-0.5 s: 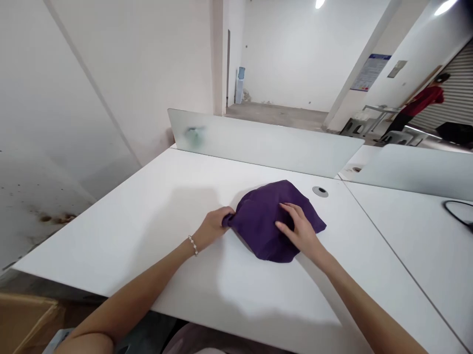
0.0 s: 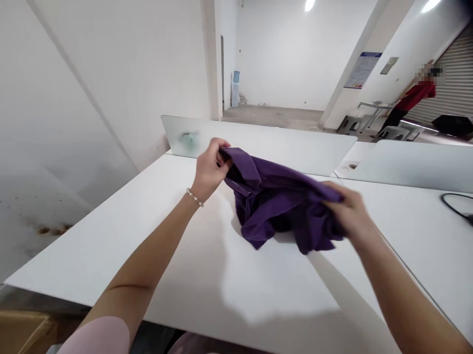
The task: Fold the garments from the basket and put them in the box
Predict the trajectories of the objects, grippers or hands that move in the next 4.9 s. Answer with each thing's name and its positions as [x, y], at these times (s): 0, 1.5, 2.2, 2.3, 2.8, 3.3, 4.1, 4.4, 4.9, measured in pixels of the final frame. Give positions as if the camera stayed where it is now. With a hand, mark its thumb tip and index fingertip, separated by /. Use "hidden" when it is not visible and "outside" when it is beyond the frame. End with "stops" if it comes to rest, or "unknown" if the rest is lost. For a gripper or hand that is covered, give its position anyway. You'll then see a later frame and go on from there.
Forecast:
purple button-up shirt: [285, 202] hidden hidden hidden [261, 236] [256, 245] stops

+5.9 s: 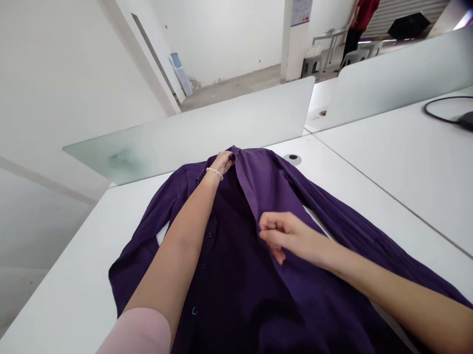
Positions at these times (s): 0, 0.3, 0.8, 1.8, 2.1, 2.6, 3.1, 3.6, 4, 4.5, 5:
purple button-up shirt: [248, 246] [246, 238] [246, 245] [244, 250] [244, 255] [240, 260] [242, 254] [240, 253] [233, 257] stops
left hand: [237, 154]/[234, 155] [228, 162]/[227, 165] [232, 162]/[229, 163] [234, 173]/[231, 159] [236, 180]/[236, 172] [235, 179]/[235, 172] [228, 176]/[232, 170] [232, 179]/[235, 174] [232, 179]/[234, 175] [229, 178]/[234, 174] [225, 171]/[230, 167]
right hand: [258, 234]/[266, 238] [252, 259]/[246, 255] [310, 187]/[307, 179] [323, 332]/[308, 307] outside outside [323, 330]/[323, 319] [313, 326]/[321, 331] [343, 339]/[362, 351] outside outside

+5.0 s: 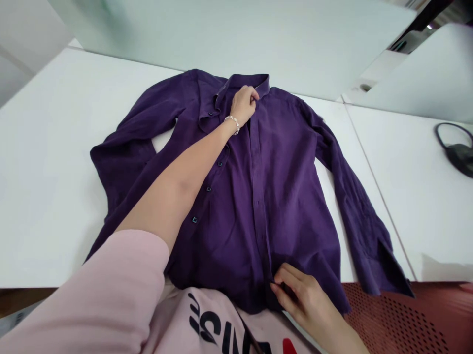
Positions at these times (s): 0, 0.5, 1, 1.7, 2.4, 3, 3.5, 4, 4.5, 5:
purple button-up shirt: [244, 182] [242, 182] [239, 192] [231, 190] [232, 182] [238, 176] [241, 172] [241, 171] [242, 169] [242, 166]
left hand: [250, 100]/[258, 98] [249, 101]/[257, 97] [237, 114]/[243, 114] [152, 185]/[166, 181] [127, 263]/[119, 241] [26, 304]/[62, 276] [162, 282]/[181, 279] [199, 273]/[210, 269] [168, 261]/[177, 253] [145, 263]/[141, 286]
right hand: [274, 280]/[279, 292] [261, 286]/[263, 300] [269, 239]/[269, 247] [208, 101]/[218, 109] [235, 95]/[242, 91] [237, 95]/[243, 92] [237, 97]/[243, 94] [234, 95]/[236, 97] [235, 92]/[238, 96] [244, 87]/[248, 78]

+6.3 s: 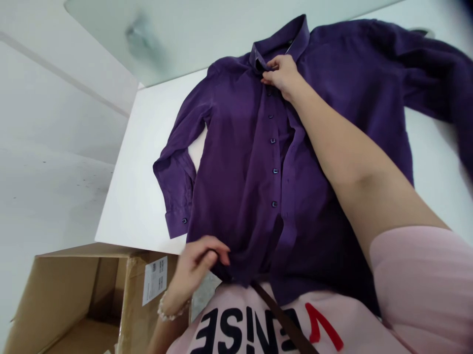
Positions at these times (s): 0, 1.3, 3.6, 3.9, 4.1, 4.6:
purple button-up shirt: [285, 157] [286, 172] [263, 162] [260, 162] [261, 164] [265, 168]
left hand: [215, 246]/[225, 248] [287, 279]/[290, 260] [177, 242]/[178, 239] [180, 243]/[174, 234] [178, 241]/[171, 232] [254, 271]/[248, 246]
right hand: [260, 69]/[261, 68] [262, 73]/[265, 68] [245, 42]/[247, 42] unknown

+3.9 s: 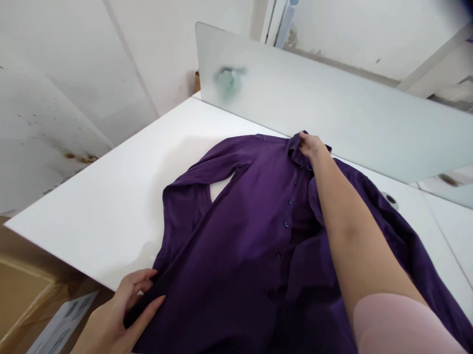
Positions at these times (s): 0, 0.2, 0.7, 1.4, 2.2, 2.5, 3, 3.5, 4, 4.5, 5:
purple button-up shirt: [287, 236] [286, 239] [285, 242] [291, 255] [299, 267] [295, 261] [290, 257] [289, 248] stops
left hand: [157, 293]/[152, 274] [160, 293]/[155, 273] outside/[255, 339] [230, 321]/[259, 310] outside [238, 349]/[260, 340] outside outside/[294, 348] outside outside [192, 262]/[192, 252]

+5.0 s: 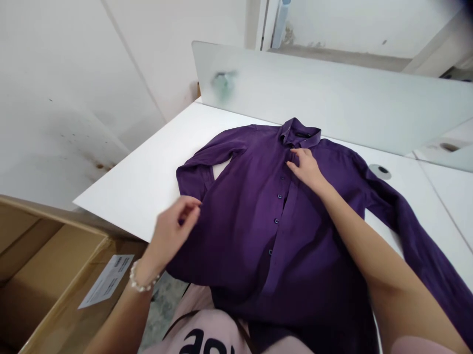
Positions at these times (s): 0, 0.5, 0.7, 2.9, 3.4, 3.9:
purple button-up shirt: [282, 211] [279, 216] [278, 217] [273, 227] [273, 224] [275, 222]
left hand: [201, 213]/[202, 210] [160, 198]/[156, 197] [130, 177]/[126, 177] [300, 199]/[298, 198] [275, 183]/[276, 171] [255, 142]/[255, 142]
right hand: [286, 164]/[288, 153] [277, 175]/[274, 167] [278, 177]/[275, 168] [352, 159]/[352, 162] [359, 167]/[363, 169] unknown

